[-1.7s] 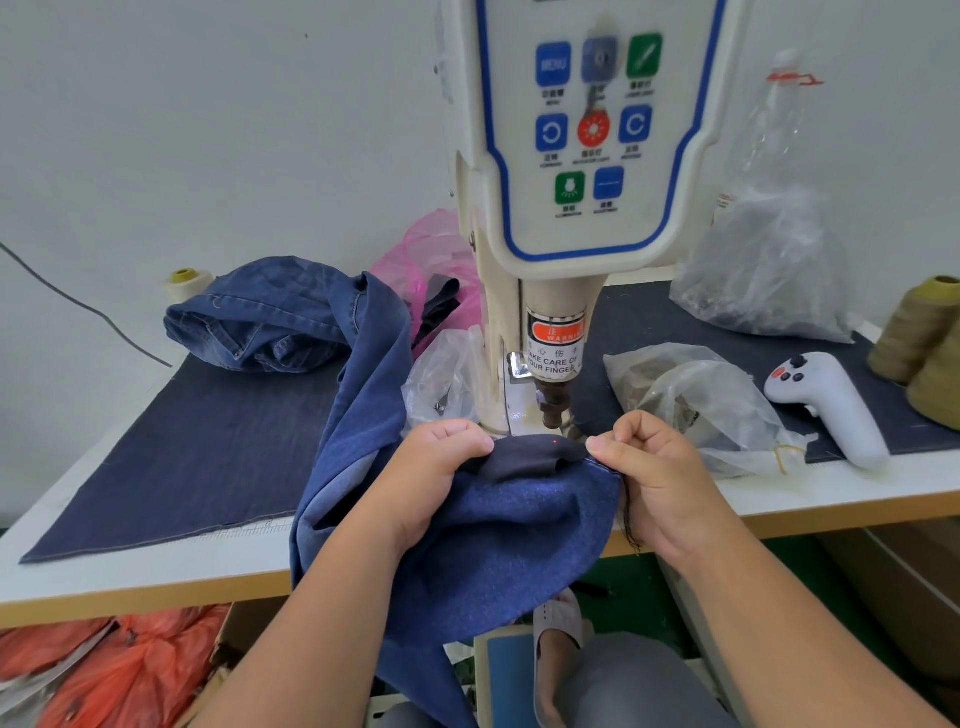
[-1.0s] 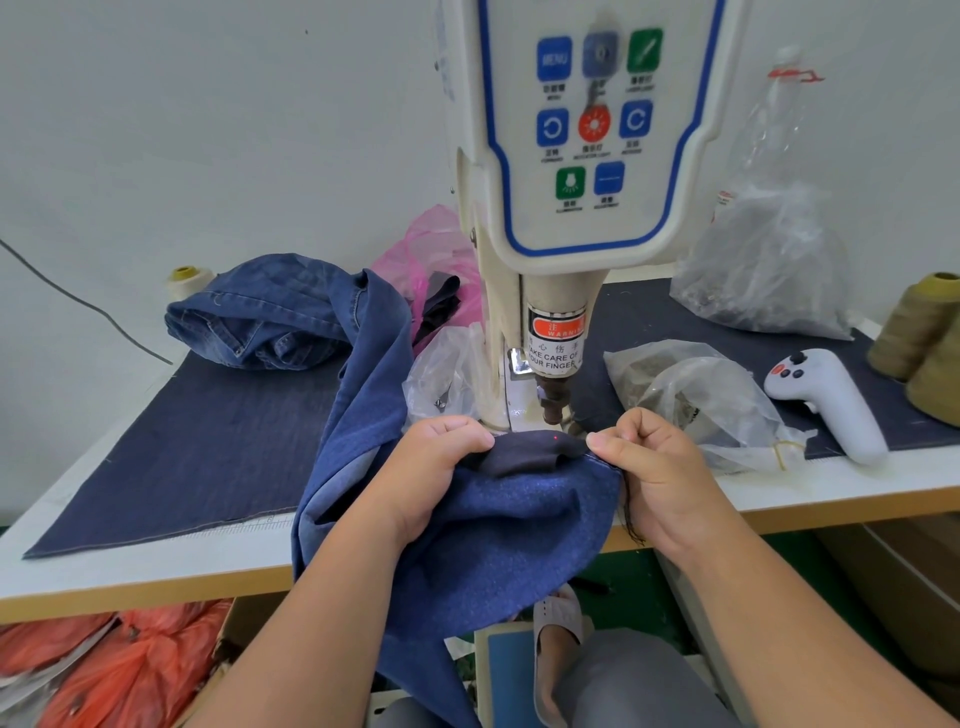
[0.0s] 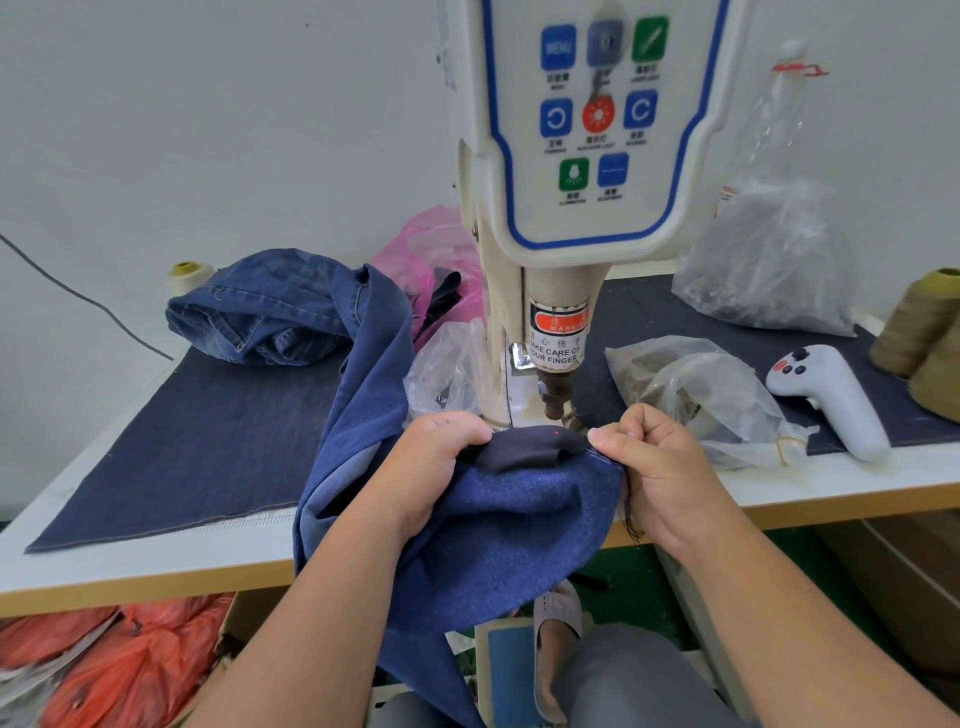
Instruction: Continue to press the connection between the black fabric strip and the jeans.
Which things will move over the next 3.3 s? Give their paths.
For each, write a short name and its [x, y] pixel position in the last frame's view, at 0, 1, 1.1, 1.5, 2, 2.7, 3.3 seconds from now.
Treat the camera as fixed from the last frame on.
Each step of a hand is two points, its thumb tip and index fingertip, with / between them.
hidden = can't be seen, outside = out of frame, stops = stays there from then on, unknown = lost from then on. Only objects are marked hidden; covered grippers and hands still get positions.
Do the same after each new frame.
blue jeans: [382, 435] [382, 431] [383, 431] [380, 431] [381, 431] [373, 429] [345, 445]
black fabric strip: [528, 446] [529, 446] [530, 446] [529, 447] [529, 447] [534, 450] [558, 546]
left hand: [491, 433]/[498, 448] [491, 434]/[496, 449] [491, 435]/[496, 450] [491, 435]/[492, 451] [492, 435]/[497, 450] [503, 437]/[507, 458] [495, 500]/[524, 486]
right hand: [588, 435]/[629, 450] [591, 436]/[633, 447] [588, 437]/[634, 447] [589, 436]/[635, 447] [593, 437]/[634, 447] [597, 439]/[634, 446] [578, 575]/[576, 561]

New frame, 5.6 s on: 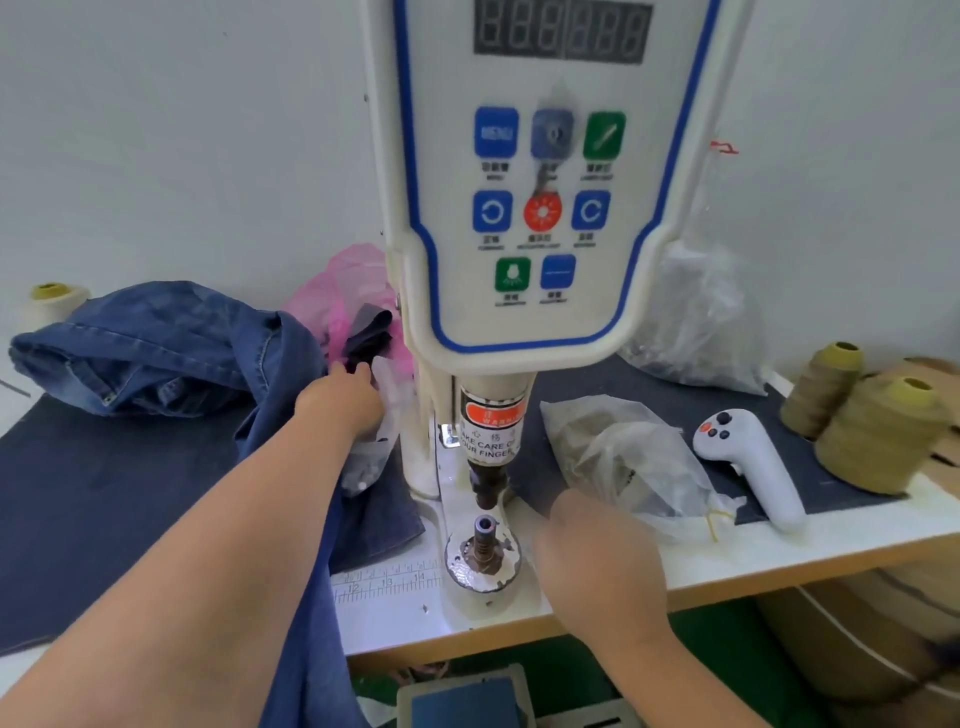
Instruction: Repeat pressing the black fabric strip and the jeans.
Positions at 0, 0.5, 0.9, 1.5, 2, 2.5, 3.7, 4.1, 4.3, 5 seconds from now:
black fabric strip: hidden hidden [374, 336] [380, 474] [512, 646] [421, 548] [402, 521] [406, 519] stops
left hand: [358, 401]/[352, 386] [362, 421]/[362, 421] [349, 347]/[351, 359] [313, 460]/[308, 421] [494, 642]/[509, 625] [386, 539]/[383, 563] [365, 501]/[376, 501] [368, 502]/[379, 500] stops
right hand: [552, 539]/[563, 554] [553, 536]/[563, 552] [554, 542]/[562, 554] [582, 505]/[574, 531] [500, 598]/[504, 597] [637, 488]/[615, 481] [616, 474]/[636, 494] [528, 486]/[540, 525] [498, 489]/[511, 523] [491, 493]/[488, 509]

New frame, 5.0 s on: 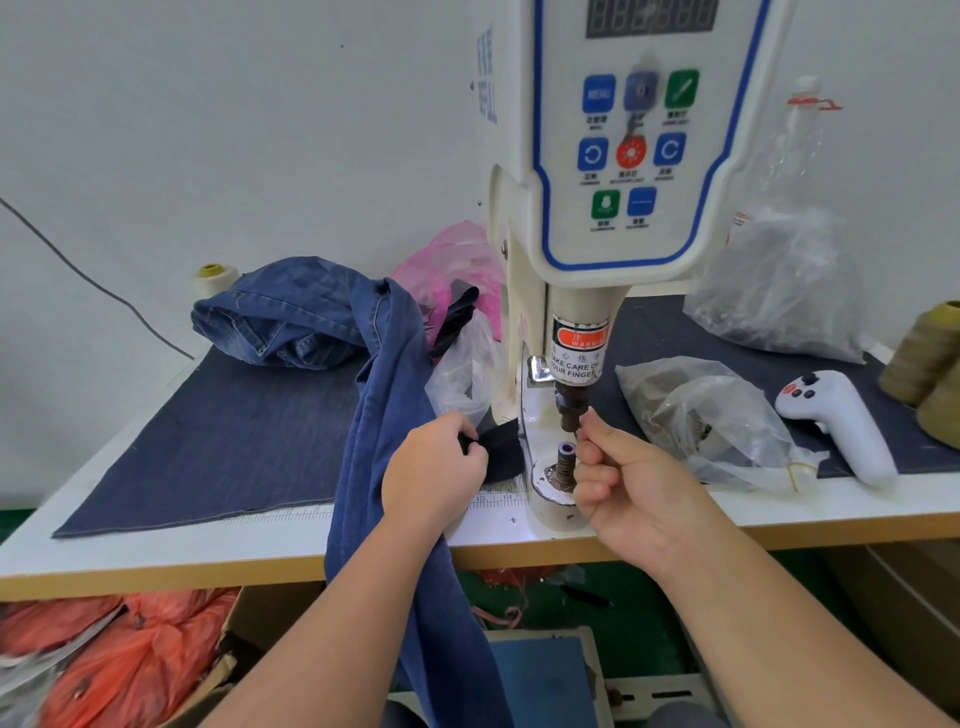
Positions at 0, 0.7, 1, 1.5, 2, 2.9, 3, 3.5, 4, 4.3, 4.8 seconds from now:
right hand: [575, 418]/[571, 435] [569, 426]/[570, 441] [573, 420]/[569, 433] [568, 434]/[566, 440] [576, 444]/[556, 430] [714, 445]/[685, 436] [712, 446]/[675, 441] [689, 430]/[706, 451] [700, 438]/[689, 452] [706, 456]/[683, 459] [702, 428]/[690, 425]

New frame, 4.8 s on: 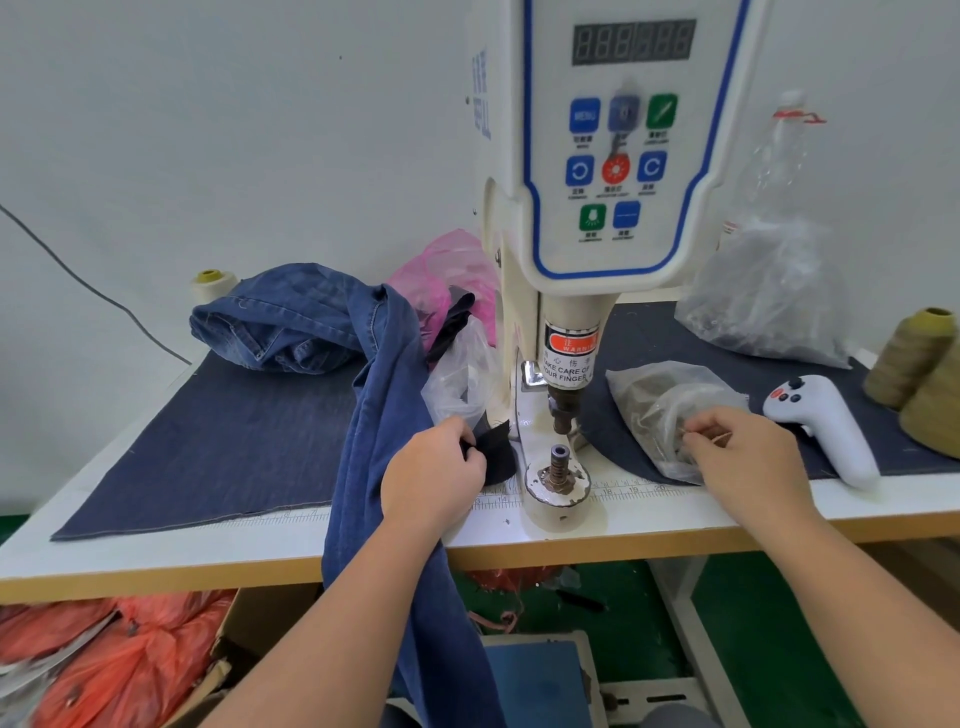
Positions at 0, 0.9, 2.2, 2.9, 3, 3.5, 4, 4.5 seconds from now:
black fabric strip: [494, 453] [476, 454] [484, 477] stops
left hand: [467, 443]/[473, 442] [467, 442]/[473, 440] [437, 409]/[445, 411] [529, 430]/[530, 449] [543, 434]/[547, 451] [563, 438]/[572, 449] [562, 435]/[570, 434] [554, 439]/[572, 439]
right hand: [692, 431]/[680, 429] [657, 422]/[652, 431] [683, 441]/[676, 454] stops

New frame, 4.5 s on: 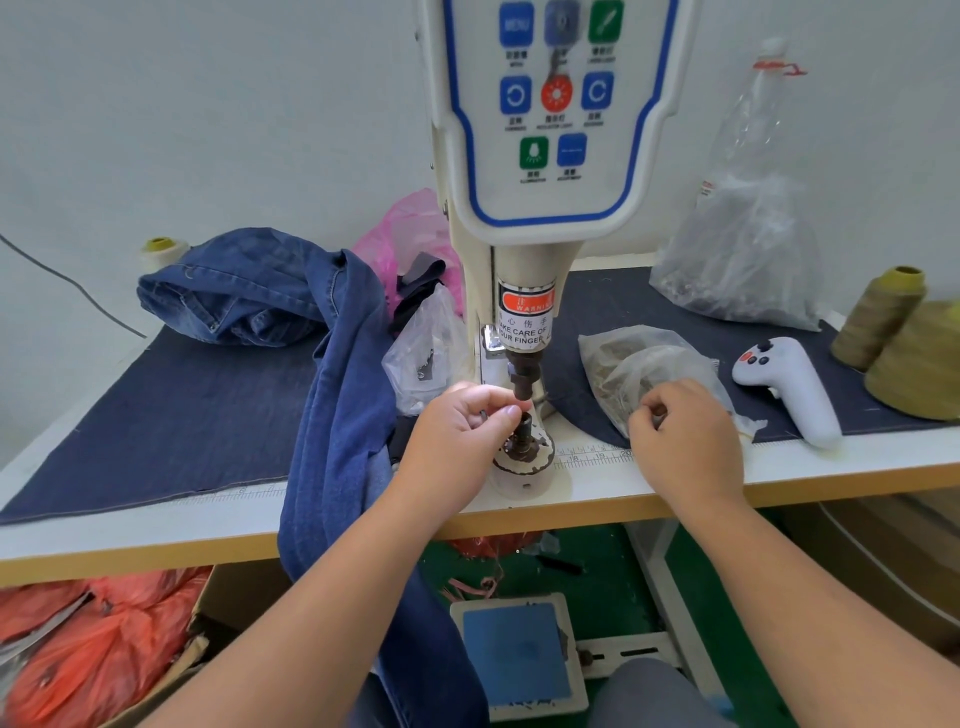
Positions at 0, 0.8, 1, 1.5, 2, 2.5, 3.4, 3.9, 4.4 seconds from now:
blue jeans: [342, 417] [342, 417] [343, 414] [371, 477] [338, 472] [402, 514] [348, 441] [375, 449] [351, 450]
left hand: [515, 406]/[533, 405] [376, 543]/[425, 517] [405, 523]/[415, 512] [396, 426]/[396, 434] [575, 634]/[528, 549] [464, 450]/[486, 441] [335, 535]/[294, 486] [369, 560]/[362, 570] [270, 410]/[289, 408]
right hand: [650, 406]/[644, 420] [646, 386]/[643, 404] [652, 390]/[646, 403] [501, 670]/[521, 557] [551, 510]/[551, 517] [586, 525]/[576, 522] [498, 582]/[495, 602] [401, 627]/[412, 578] [438, 589]/[415, 593]

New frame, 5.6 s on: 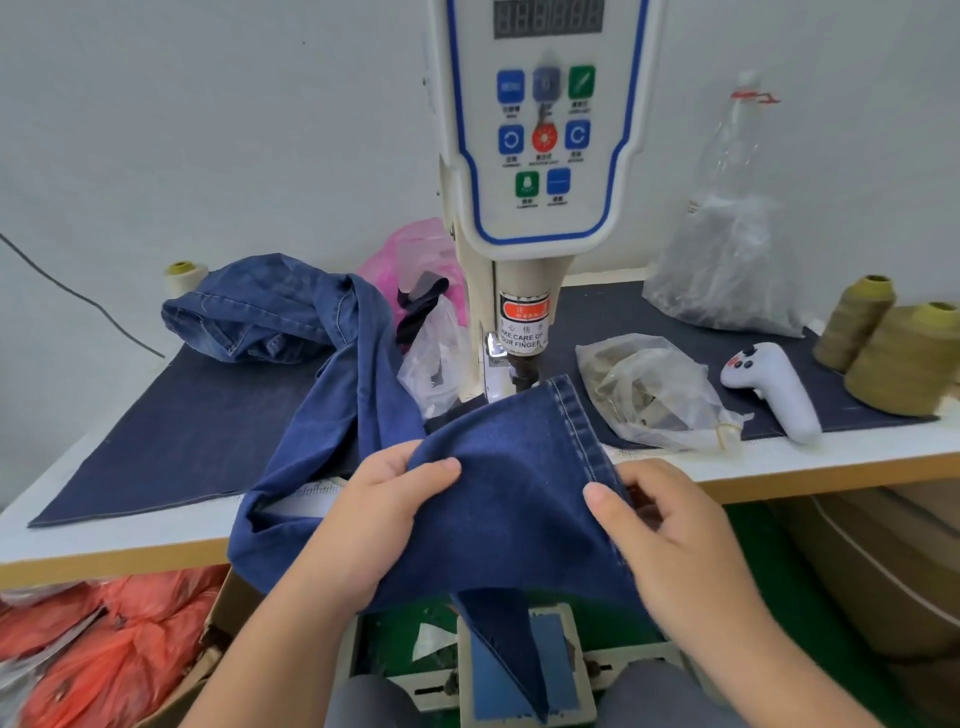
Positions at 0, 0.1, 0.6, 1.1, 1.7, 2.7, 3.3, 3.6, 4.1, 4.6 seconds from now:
blue jeans: [375, 428] [376, 430] [367, 427] [394, 508] [350, 421] stops
black fabric strip: [458, 413] [458, 413] [458, 413] [458, 413] [458, 413] [473, 417] [502, 404] [549, 479] [538, 474] [539, 483]
left hand: [460, 464]/[468, 478] [470, 485]/[460, 502] [463, 491]/[422, 512] [438, 443]/[420, 456] [506, 478]/[443, 486] [475, 422]/[457, 401] [487, 418]/[482, 430] [518, 461]/[533, 458] [459, 446]/[488, 449] [508, 467]/[474, 479]
right hand: [592, 486]/[590, 508] [597, 480]/[579, 472] [557, 523]/[540, 525] [605, 445]/[615, 472] [534, 510]/[545, 509] [552, 456]/[554, 484] [558, 464]/[535, 451] [539, 421]/[510, 453] [551, 463]/[545, 438] [565, 479]/[547, 449]

